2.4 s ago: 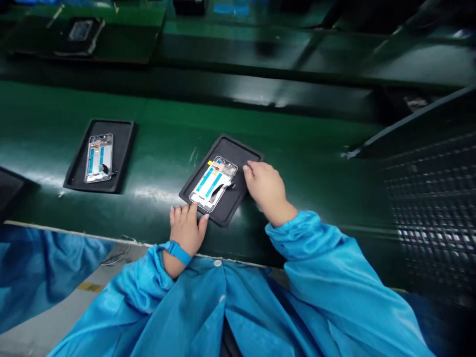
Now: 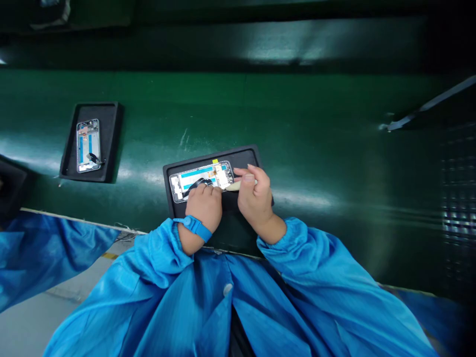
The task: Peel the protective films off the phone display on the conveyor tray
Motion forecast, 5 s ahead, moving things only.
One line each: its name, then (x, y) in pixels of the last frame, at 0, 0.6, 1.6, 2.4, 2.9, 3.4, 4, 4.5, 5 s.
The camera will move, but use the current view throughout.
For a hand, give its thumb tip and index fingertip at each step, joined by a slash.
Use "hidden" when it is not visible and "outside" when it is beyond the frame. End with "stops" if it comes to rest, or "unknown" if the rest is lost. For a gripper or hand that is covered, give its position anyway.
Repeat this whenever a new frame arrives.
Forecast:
cream pry tool: (233, 186) (217, 183) (232, 179) (226, 167) (222, 167) (207, 165) (222, 163) (242, 165) (243, 192)
left hand: (216, 193)/(218, 193) (218, 196)/(218, 195) (206, 175)/(207, 177) (212, 179)/(214, 173) (213, 180)/(216, 173) (209, 181)/(213, 174) (210, 173)/(209, 175) (179, 179)/(181, 180) (194, 202)/(187, 187)
right hand: (245, 177)/(243, 165) (217, 180)/(216, 179) (244, 157)/(240, 154) (237, 155)/(237, 147) (231, 162)/(232, 149) (201, 166)/(202, 166) (234, 142)/(232, 140) (252, 138)/(249, 137) (234, 163)/(235, 160)

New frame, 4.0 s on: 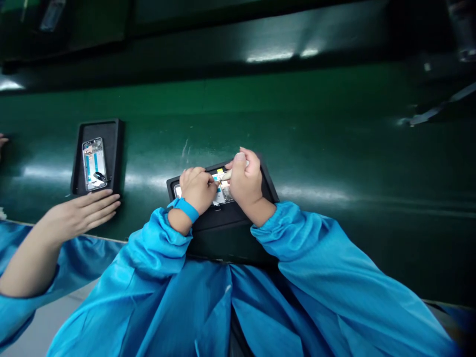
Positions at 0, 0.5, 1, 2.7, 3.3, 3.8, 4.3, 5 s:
phone display with blue strips: (211, 188) (207, 189) (209, 191) (194, 189) (196, 188) (195, 187) (198, 190) (207, 194)
clear protective film with yellow tab: hidden hidden hidden (196, 188) (197, 187) (196, 186) (199, 188) (207, 194)
cream pry tool: (227, 175) (248, 173) (251, 202) (224, 215) (225, 216) (224, 215) hidden hidden
left hand: (216, 182)/(215, 185) (184, 193)/(187, 193) (201, 213)/(193, 198) (185, 190)/(209, 195) (186, 190)/(210, 194) (185, 190)/(209, 197) (185, 190)/(211, 195) (191, 193)/(217, 204)
right hand: (238, 154)/(236, 150) (256, 147)/(254, 144) (239, 173)/(240, 170) (205, 220)/(208, 193) (209, 219)/(208, 194) (208, 216)/(207, 193) (210, 205)/(211, 194) (221, 179)/(221, 182)

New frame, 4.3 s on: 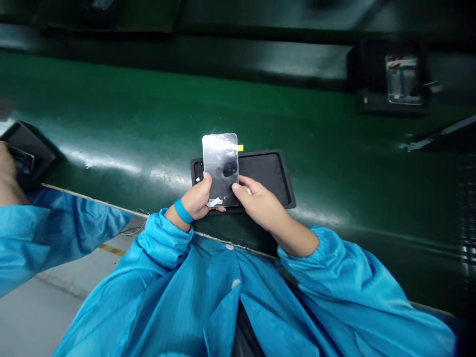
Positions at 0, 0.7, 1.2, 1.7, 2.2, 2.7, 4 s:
phone display with blue strips: (221, 170) (228, 176) (224, 172) (220, 169) (220, 168) (223, 170) (230, 177)
clear protective film with yellow tab: (221, 170) (228, 176) (213, 200) (216, 218) (218, 229) (217, 235) (229, 177)
left hand: (208, 169)/(229, 179) (212, 173)/(233, 189) unknown
right hand: (232, 184)/(230, 178) (249, 160)/(244, 165) (226, 223)/(219, 221) (233, 246)/(230, 248) (240, 261)/(238, 263) (244, 259)/(243, 260) (263, 169)/(267, 158)

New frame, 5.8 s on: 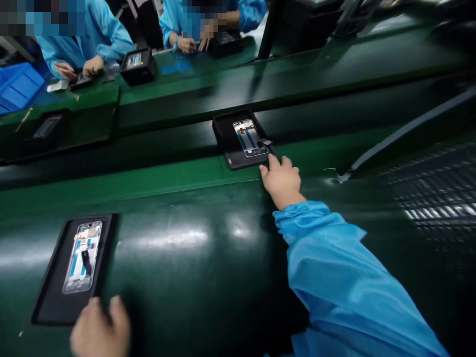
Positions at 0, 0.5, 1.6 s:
black foam tray: (242, 138) (224, 182) (202, 303)
phone display with blue strips: (250, 138) (233, 182) (193, 311)
left hand: (123, 299)/(105, 289) (176, 272)/(176, 266) (214, 354)/(210, 323)
right hand: (263, 166)/(270, 156) (230, 218)/(241, 214) (233, 310)/(235, 291)

